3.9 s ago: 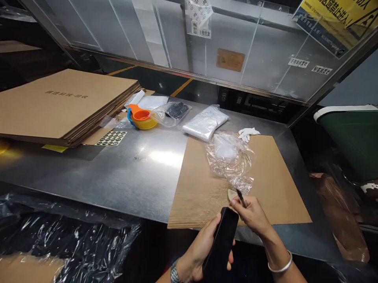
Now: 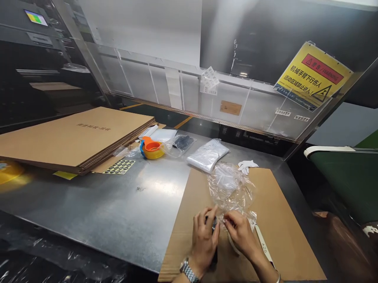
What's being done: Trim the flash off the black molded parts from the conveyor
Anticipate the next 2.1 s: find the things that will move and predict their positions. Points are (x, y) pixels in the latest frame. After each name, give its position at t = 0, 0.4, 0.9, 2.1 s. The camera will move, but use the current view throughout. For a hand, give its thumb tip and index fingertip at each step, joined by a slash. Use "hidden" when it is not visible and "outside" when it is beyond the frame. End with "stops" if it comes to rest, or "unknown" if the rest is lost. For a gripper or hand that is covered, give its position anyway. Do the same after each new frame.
black molded plastic part: (214, 245) (210, 242) (218, 252) (184, 259)
small clear plastic bag: (220, 220) (203, 228) (179, 209) (169, 240)
left hand: (217, 222)/(218, 213) (191, 220)/(195, 219) (177, 218)/(178, 223) (187, 256)/(194, 245)
right hand: (225, 218)/(225, 224) (221, 233)/(218, 234) (223, 253)/(222, 263) (200, 262)/(193, 257)

